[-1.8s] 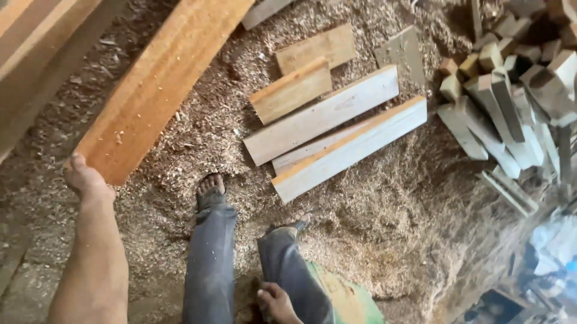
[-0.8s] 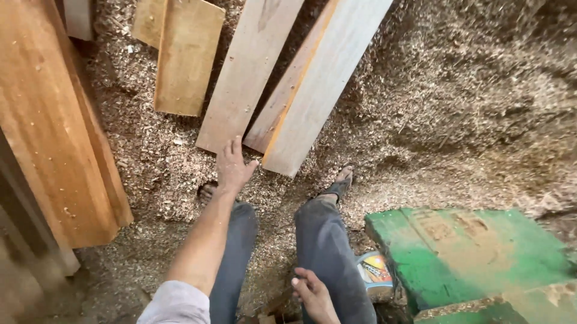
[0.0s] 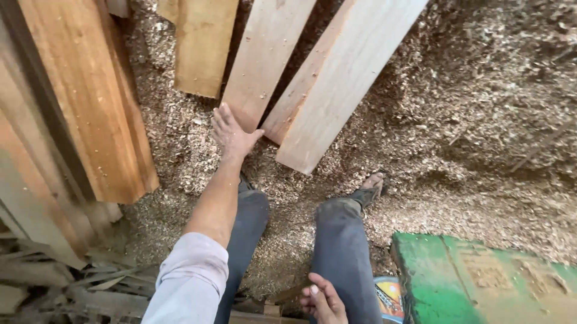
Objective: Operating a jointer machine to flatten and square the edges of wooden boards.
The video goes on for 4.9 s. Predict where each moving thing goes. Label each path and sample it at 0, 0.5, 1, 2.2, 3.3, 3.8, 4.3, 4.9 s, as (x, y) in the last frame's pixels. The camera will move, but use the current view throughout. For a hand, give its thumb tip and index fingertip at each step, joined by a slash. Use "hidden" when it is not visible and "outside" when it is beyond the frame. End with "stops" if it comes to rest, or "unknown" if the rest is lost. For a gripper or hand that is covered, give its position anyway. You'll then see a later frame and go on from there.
pale tan board with dark stains: (269, 45) (267, 49) (279, 177) outside outside outside outside outside
left hand: (264, 131)/(222, 105) (257, 149)/(215, 112) outside/(226, 301) outside outside outside outside outside
right hand: (313, 286)/(311, 277) (312, 285)/(310, 275) (288, 282)/(285, 262) outside outside outside outside outside

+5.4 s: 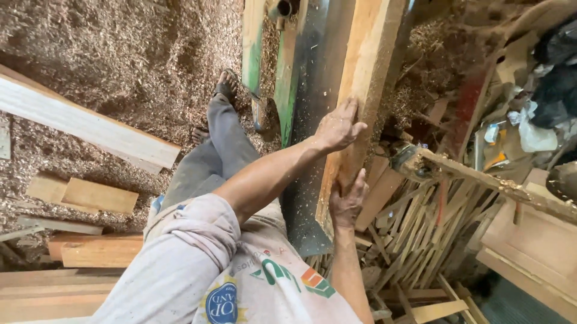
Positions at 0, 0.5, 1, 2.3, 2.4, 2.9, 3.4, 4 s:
pale tan board with dark stains: (361, 103) (366, 60) outside outside outside (359, 93) (362, 85) (378, 8)
left hand: (367, 127)/(357, 98) (372, 82)/(362, 54) outside outside outside (364, 135)/(351, 102) (364, 135)/(354, 103) (380, 60)/(369, 29)
right hand: (337, 181)/(361, 170) (340, 150)/(363, 134) (362, 39)/(389, 16) outside outside (336, 170)/(360, 156) (337, 180)/(356, 165) (349, 119)/(373, 97)

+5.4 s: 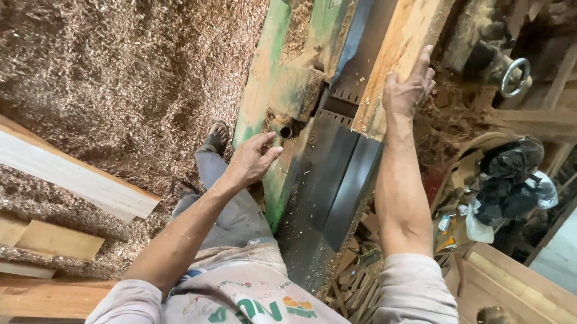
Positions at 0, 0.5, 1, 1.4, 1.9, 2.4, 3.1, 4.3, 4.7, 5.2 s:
pale tan board with dark stains: (406, 45) outside (345, 40) (345, 119) (369, 124) (305, 185) (257, 217) (323, 281) (336, 275) (339, 265)
left hand: (281, 148)/(276, 132) (238, 134)/(228, 123) (282, 174)/(264, 135) (271, 230)/(257, 191) (264, 229)/(255, 191) (227, 290)/(222, 241) (228, 256)/(238, 260) outside/(312, 300) (347, 281)/(338, 276) (350, 275)/(341, 268)
right hand: (397, 76)/(432, 46) (416, 11)/outside (336, 99)/(340, 93) (334, 167)/(355, 164) (301, 281)/(313, 283) (291, 248)/(285, 216) (239, 286)/(264, 262) outside (313, 309)/(332, 304) (310, 319)/(333, 310)

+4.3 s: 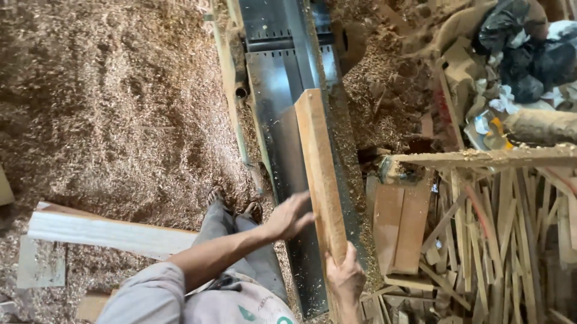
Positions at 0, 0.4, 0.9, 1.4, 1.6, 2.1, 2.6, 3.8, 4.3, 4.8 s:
pale tan board with dark stains: (322, 184) (319, 161) (319, 152) (315, 135) (310, 123) (302, 100) (300, 81) (286, 16) (283, 3) outside
left hand: (314, 217)/(309, 196) (321, 151)/(313, 153) (321, 144)/(312, 145) (315, 124)/(308, 126) (313, 111)/(304, 114) (310, 90)/(300, 93) (306, 64)/(297, 70) outside/(285, 2) (204, 30)/(204, 32) (158, 149)/(154, 156)
right hand: (327, 254)/(347, 244) (324, 214)/(343, 203) (328, 228)/(350, 212) (324, 213)/(346, 196) (321, 201)/(343, 184) (316, 179)/(339, 162) (313, 158)/(335, 141) (297, 87)/(318, 62) (287, 50)/(307, 24) (282, 9)/outside

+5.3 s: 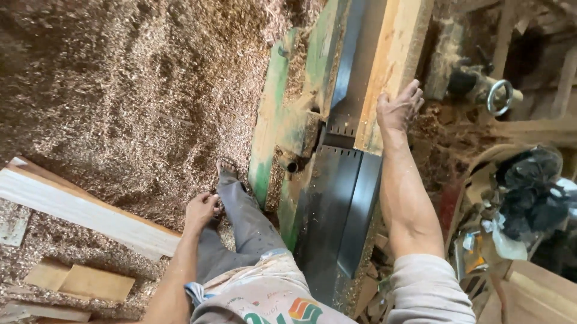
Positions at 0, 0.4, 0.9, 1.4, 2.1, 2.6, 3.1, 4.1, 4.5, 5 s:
pale tan board with dark stains: (397, 59) outside hidden hidden outside outside outside outside stops
whitish board with orange edge: (86, 212) (86, 212) (86, 212) (86, 212) (86, 212) (86, 212) (86, 212) (112, 220) (103, 223) (80, 269)
left hand: (221, 197)/(213, 195) (174, 231)/(177, 238) (191, 276)/(199, 286) (160, 320)/(183, 303) outside outside outside (138, 259)/(148, 259) (142, 263)/(151, 261) (129, 314)/(142, 307)
right hand: (384, 94)/(418, 78) (359, 22)/(397, 11) unknown

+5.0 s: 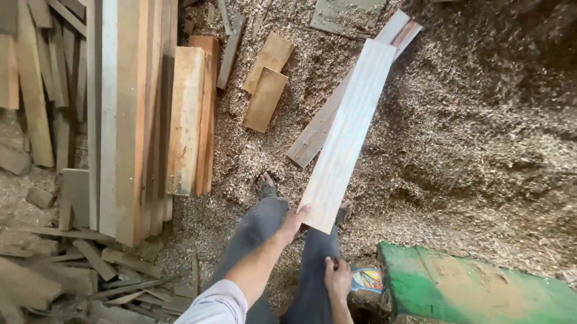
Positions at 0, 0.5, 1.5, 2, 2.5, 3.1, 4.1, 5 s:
whitish board with orange edge: (348, 135) (321, 196) (327, 195) (327, 188) (328, 180) (316, 176) (462, 299) outside
left hand: (310, 206)/(313, 216) (290, 272)/(294, 285) (286, 273)/(293, 274) (246, 256)/(280, 279) (234, 245)/(280, 267) (258, 247)/(277, 245) unknown
right hand: (330, 259)/(336, 260) (320, 282)/(321, 274) (344, 269)/(332, 270) (347, 259)/(336, 265) (368, 250)/(347, 254) (303, 238)/(320, 221) outside outside

